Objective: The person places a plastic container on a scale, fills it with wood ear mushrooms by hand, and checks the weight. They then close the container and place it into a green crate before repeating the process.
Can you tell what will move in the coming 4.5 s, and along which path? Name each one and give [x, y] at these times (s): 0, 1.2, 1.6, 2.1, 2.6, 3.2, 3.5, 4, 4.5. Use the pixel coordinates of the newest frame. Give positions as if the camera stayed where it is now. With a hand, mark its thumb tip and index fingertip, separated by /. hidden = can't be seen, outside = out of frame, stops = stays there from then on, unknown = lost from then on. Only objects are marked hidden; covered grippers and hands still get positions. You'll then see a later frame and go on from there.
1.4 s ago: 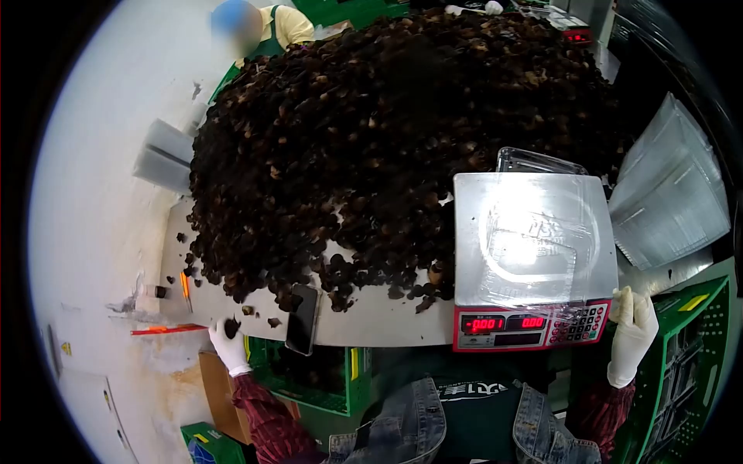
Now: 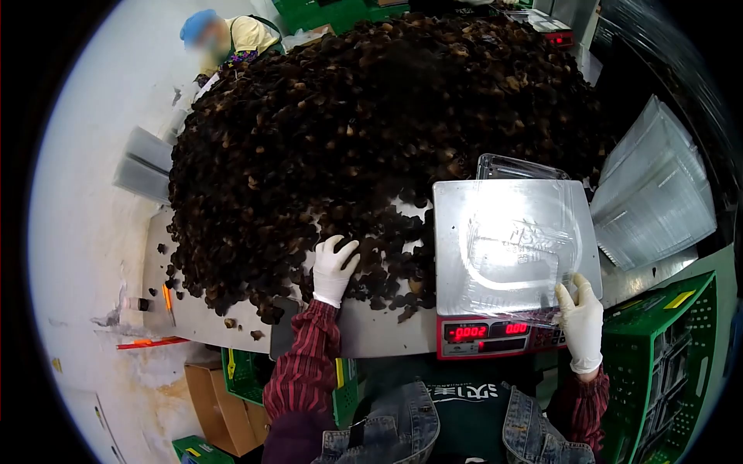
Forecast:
clear plastic clamshell container: [519, 241] [495, 237] stops
handful of wood ear mushrooms: [346, 249] [492, 261] [492, 261] [492, 261] [492, 261] hidden hidden hidden hidden
left hand: [355, 256]/[354, 242] [397, 229]/[397, 216] [300, 258]/[297, 250] [287, 295]/[281, 286] [360, 244]/[359, 240] [506, 282]/[509, 273] [488, 291]/[497, 261] [372, 240]/[373, 228] [513, 310]/[536, 282]
right hand: [558, 287]/[570, 273] [567, 268]/[569, 261] [584, 271]/[581, 263] [577, 269]/[574, 261] [575, 278]/[578, 267] [512, 270]/[510, 255] [558, 251]/[558, 234] [578, 273]/[576, 267] [549, 262]/[549, 245]

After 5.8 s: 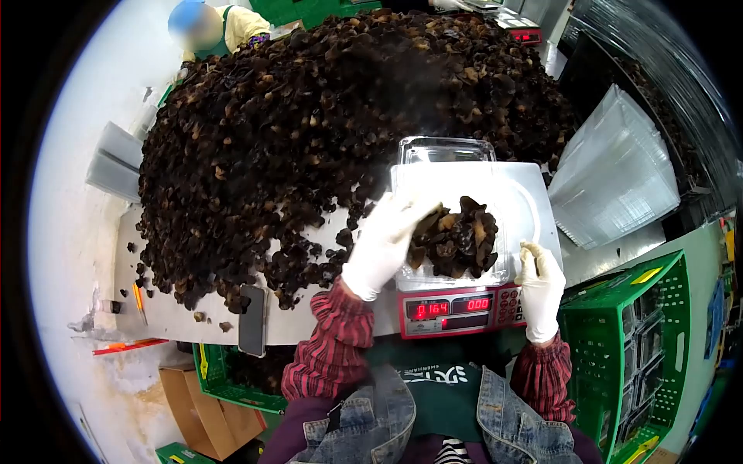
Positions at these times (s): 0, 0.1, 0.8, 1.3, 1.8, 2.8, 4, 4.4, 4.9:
clear plastic clamshell container: [449, 215] [449, 215] [462, 218] [454, 242] [655, 353] hidden hidden hidden hidden
left hand: [409, 219]/[434, 200] [390, 194]/[401, 169] [382, 162]/[402, 149] [398, 275]/[386, 239] [441, 287]/[439, 256] [343, 296]/[346, 289] [272, 287]/[259, 269] [368, 229]/[358, 202] [356, 235]/[350, 206]
right hand: [524, 253]/[525, 245] [524, 258]/[524, 249] [549, 263]/[533, 248] [502, 270]/[497, 250] [689, 394]/[696, 373] [649, 422]/[650, 421] [657, 173]/[657, 175] [663, 164]/[669, 181] [688, 165]/[682, 161]

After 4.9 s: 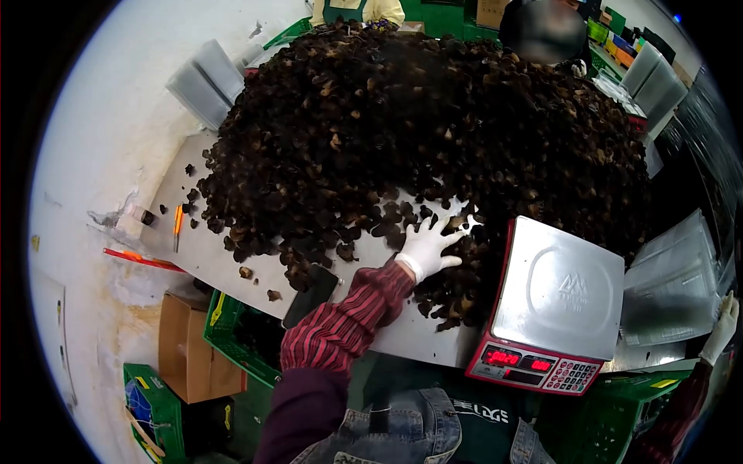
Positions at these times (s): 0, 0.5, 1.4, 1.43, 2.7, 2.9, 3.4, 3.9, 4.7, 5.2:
clear plastic clamshell container: hidden [566, 279] [560, 285] [560, 285] [559, 283] [558, 281] [545, 268] [544, 275] stops
handful of wood ear mushrooms: hidden hidden hidden hidden [423, 238] [412, 220] [563, 303] [543, 301] hidden hidden
left hand: [458, 264]/[460, 233] [371, 171]/[367, 143] [404, 274]/[408, 266] [399, 274]/[401, 266] [429, 250]/[437, 233] [426, 222]/[428, 214] [558, 327]/[573, 312] [445, 227]/[449, 200] [562, 323]/[574, 299] [551, 310]/[570, 292]
right hand: [728, 299]/[725, 293] [569, 347]/[567, 329] [608, 344]/[611, 337] [609, 345]/[612, 338] [586, 331]/[593, 322] [589, 328]/[592, 320] [578, 314]/[584, 304] [594, 316]/[594, 310] [576, 316]/[602, 290] [593, 315]/[612, 300]

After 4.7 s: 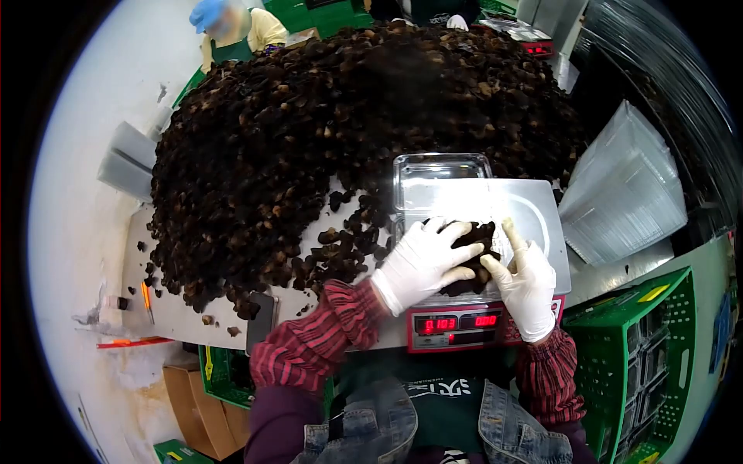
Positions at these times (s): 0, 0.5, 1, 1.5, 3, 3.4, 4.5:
clear plastic clamshell container: [445, 226] [445, 226] [445, 226] [445, 226] [446, 258] [445, 257] [445, 229]
left hand: [470, 274]/[476, 244] [438, 266]/[451, 241] [323, 238]/[326, 231] [421, 235]/[430, 214] [377, 228]/[395, 219] [371, 255]/[371, 240] [325, 233]/[332, 213]
right hand: [485, 261]/[506, 224] [511, 254]/[528, 230] [545, 272]/[549, 264] [537, 278]/[542, 269] [519, 270]/[496, 274] [520, 275]/[502, 268] [505, 274]/[503, 266]

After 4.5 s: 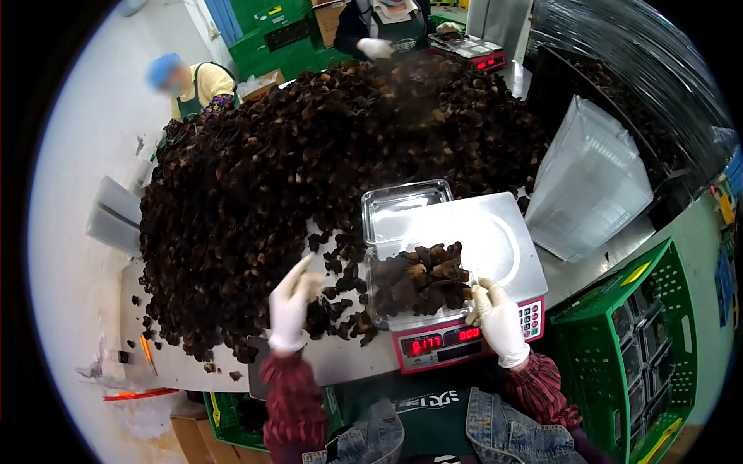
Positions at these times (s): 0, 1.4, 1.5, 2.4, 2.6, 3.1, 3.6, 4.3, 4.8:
clear plastic clamshell container: [416, 255] [620, 313] [657, 313] hidden hidden hidden hidden hidden hidden
left hand: [306, 275]/[310, 256] [383, 312]/[380, 297] [368, 304]/[365, 291] [399, 203]/[400, 188] [363, 233]/[360, 219] [342, 210]/[340, 180] [358, 275]/[360, 252] [272, 237]/[276, 229] [196, 339]/[196, 332]
right hand: [476, 288]/[475, 281] [659, 320]/[656, 303] [698, 315]/[695, 303] [637, 155]/[640, 156] [606, 149]/[615, 168] [608, 149]/[618, 170] [610, 148]/[619, 170] [606, 147]/[614, 166] [614, 155]/[613, 154]

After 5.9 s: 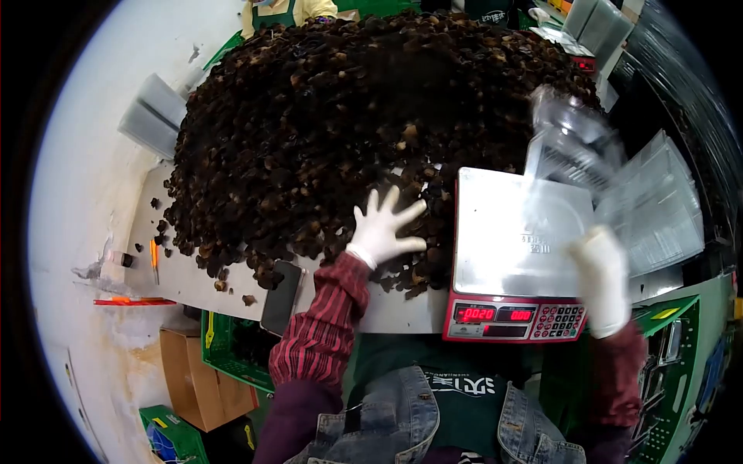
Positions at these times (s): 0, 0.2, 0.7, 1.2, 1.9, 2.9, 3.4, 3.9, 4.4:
clear plastic clamshell container: [571, 180] [527, 227] [515, 226] [505, 210] [506, 223] stops
handful of wood ear mushrooms: hidden hidden [429, 179] [533, 244] [533, 244] [533, 244] [533, 244] hidden hidden
handful of wood ear mushrooms: hidden hidden hidden hidden [400, 197] [406, 167] [427, 163] [522, 234] [535, 231]
dark wood ear mushroom piece: hidden hidden hidden hidden [491, 222] [491, 222] [479, 221] [601, 232] hidden
left hand: [417, 244]/[417, 202] [400, 251]/[414, 224] [434, 189]/[443, 181] [523, 244]/[537, 208] [407, 202]/[410, 189] [419, 171]/[424, 148] [446, 172]/[452, 146] [516, 266]/[548, 228] [378, 263]/[383, 282]
right hand: [581, 255]/[577, 250] [518, 305]/[531, 282] [555, 270]/[557, 259] [554, 255]/[552, 249] [563, 267]/[574, 256] [518, 242]/[524, 229] [482, 226]/[494, 220] [599, 228]/[598, 233] [578, 251]/[584, 236]

